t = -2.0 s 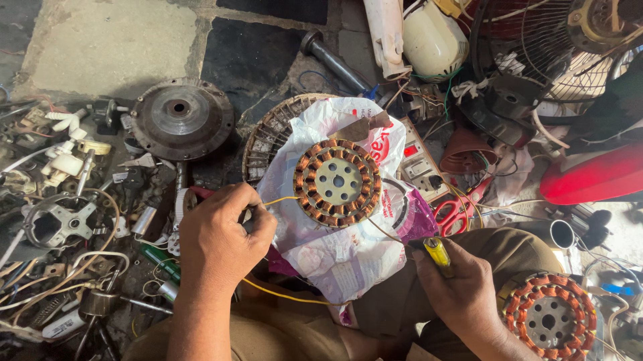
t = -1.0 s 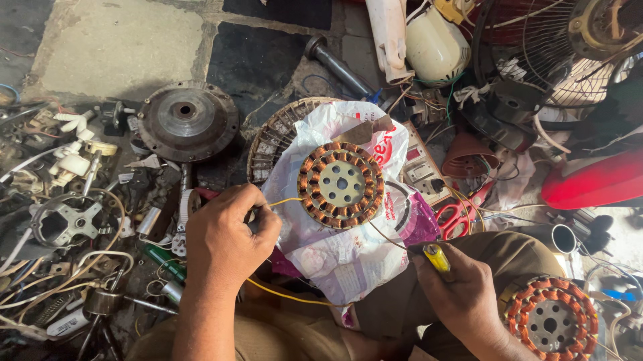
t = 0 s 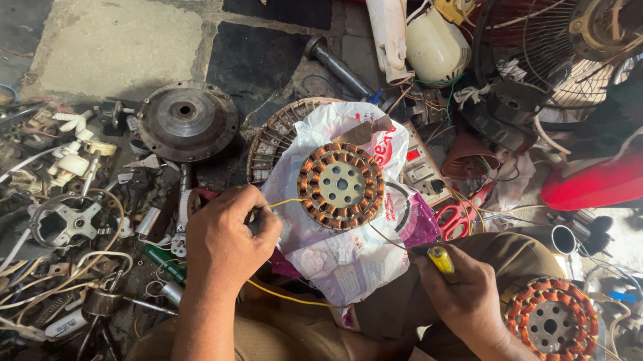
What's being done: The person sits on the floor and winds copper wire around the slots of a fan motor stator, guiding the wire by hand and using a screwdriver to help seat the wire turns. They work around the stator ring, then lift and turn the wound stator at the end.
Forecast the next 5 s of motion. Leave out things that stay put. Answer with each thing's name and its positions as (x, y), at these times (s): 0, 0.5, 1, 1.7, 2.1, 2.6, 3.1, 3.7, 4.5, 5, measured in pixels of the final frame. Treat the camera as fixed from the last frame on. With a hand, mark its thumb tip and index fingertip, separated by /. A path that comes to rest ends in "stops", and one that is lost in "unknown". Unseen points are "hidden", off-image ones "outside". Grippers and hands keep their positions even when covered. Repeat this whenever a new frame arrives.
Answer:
yellow-handled screwdriver: (442, 261) (439, 263) (438, 262) (319, 220) (368, 176) (356, 166) stops
yellow lead wire: (253, 212) (252, 212) (232, 215) (246, 193) (244, 189) (254, 185) stops
brown lead wire: (408, 250) (407, 251) (403, 249) (279, 254) (283, 249) (291, 241) stops
left hand: (269, 209)/(258, 211) (268, 209)/(257, 212) (248, 196)/(247, 199) (244, 194)/(255, 199) (245, 189)/(254, 195) (252, 184)/(264, 184) stops
right hand: (423, 265)/(424, 257) (421, 264)/(420, 256) (411, 258)/(408, 249) (313, 226)/(332, 201) (323, 181)/(333, 173) (315, 177)/(326, 169) (312, 178)/(320, 166) (312, 177)/(321, 166) (313, 182)/(320, 172) (315, 180)/(321, 171)

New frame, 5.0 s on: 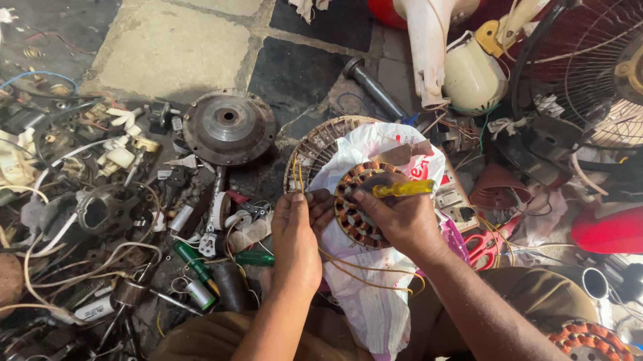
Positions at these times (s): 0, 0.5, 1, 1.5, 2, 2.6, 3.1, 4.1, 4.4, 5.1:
yellow-handled screwdriver: (402, 189) (368, 287) (484, 275) (470, 294) (470, 291) (472, 290) (473, 292) (477, 283) (471, 259) (421, 189)
yellow lead wire: (301, 196) (319, 211) (295, 214) (289, 214) (299, 217) (299, 221) (300, 223) (299, 224) (298, 223) (295, 221)
brown lead wire: (330, 257) (335, 273) (449, 286) (440, 280) (439, 279) (441, 279) (442, 279) (444, 279) (453, 241) (419, 201)
left hand: (298, 194)/(310, 196) (320, 215)/(329, 218) (296, 219)/(288, 205) (309, 211)/(299, 211) (317, 214)/(306, 212) (315, 217)/(305, 217) (314, 219)/(306, 215) (314, 221)/(304, 217) (312, 222)/(302, 218) (308, 221)/(298, 217)
right hand: (359, 196)/(364, 188) (367, 288)/(351, 252) (460, 288)/(454, 279) (456, 297)/(460, 290) (456, 297)/(460, 282) (458, 297)/(461, 282) (457, 298)/(462, 285) (461, 296)/(469, 284) (460, 272)/(467, 261) (419, 208)/(430, 193)

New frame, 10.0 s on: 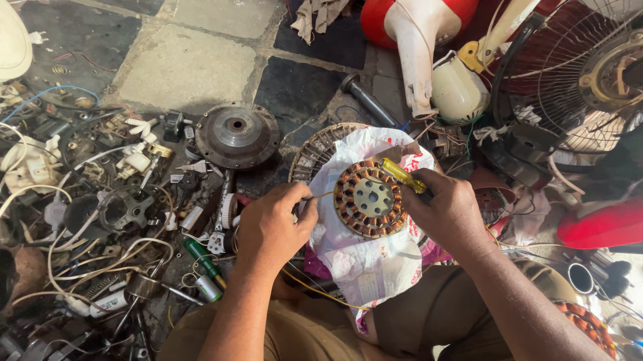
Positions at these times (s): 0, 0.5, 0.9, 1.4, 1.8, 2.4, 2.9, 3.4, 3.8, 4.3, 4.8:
yellow-handled screwdriver: (404, 175) (404, 175) (403, 178) (404, 177) (409, 175) (419, 167) (442, 170) (438, 184) (410, 178) stops
brown lead wire: (402, 186) (401, 185) (401, 188) (402, 187) (406, 185) (412, 175) (429, 178) (425, 189) (404, 187) stops
right hand: (403, 192)/(411, 180) (403, 192)/(411, 179) (403, 194)/(411, 182) (402, 193)/(410, 181) (409, 188)/(417, 178) (414, 181)/(420, 174) (434, 185)/(439, 182) (429, 198)/(432, 191) (406, 194)/(413, 181) stops

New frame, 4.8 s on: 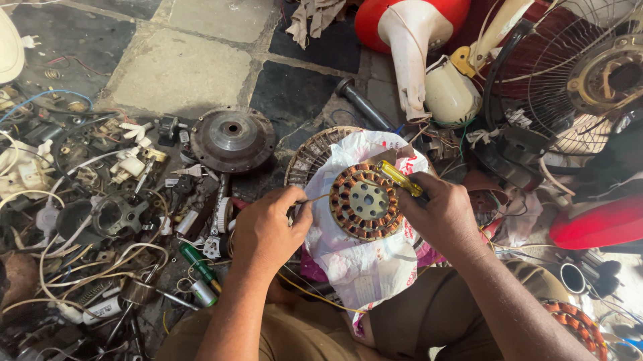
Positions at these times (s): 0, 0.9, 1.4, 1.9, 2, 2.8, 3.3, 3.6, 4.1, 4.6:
yellow-handled screwdriver: (401, 179) (456, 279) (449, 274) (450, 271) (448, 270) (451, 265) (453, 266) (450, 265) (449, 264) (440, 269)
yellow lead wire: (296, 205) (296, 212) (296, 212) (297, 210) (298, 211) (300, 216) stops
brown lead wire: (397, 189) (431, 271) (427, 264) (426, 260) (426, 260) (427, 258) (429, 257) (428, 257) (427, 257) (419, 264)
left hand: (310, 205)/(300, 201) (313, 209)/(303, 205) (315, 212)/(307, 210) (315, 210)/(307, 207) (316, 212)/(308, 209) stops
right hand: (399, 194)/(407, 183) (448, 282)/(449, 276) (440, 280)/(443, 270) (441, 276)/(446, 267) (441, 277)/(446, 266) (442, 274)/(447, 261) (446, 274)/(450, 260) (444, 274)/(448, 259) (443, 275)/(446, 261) (436, 282)/(437, 261)

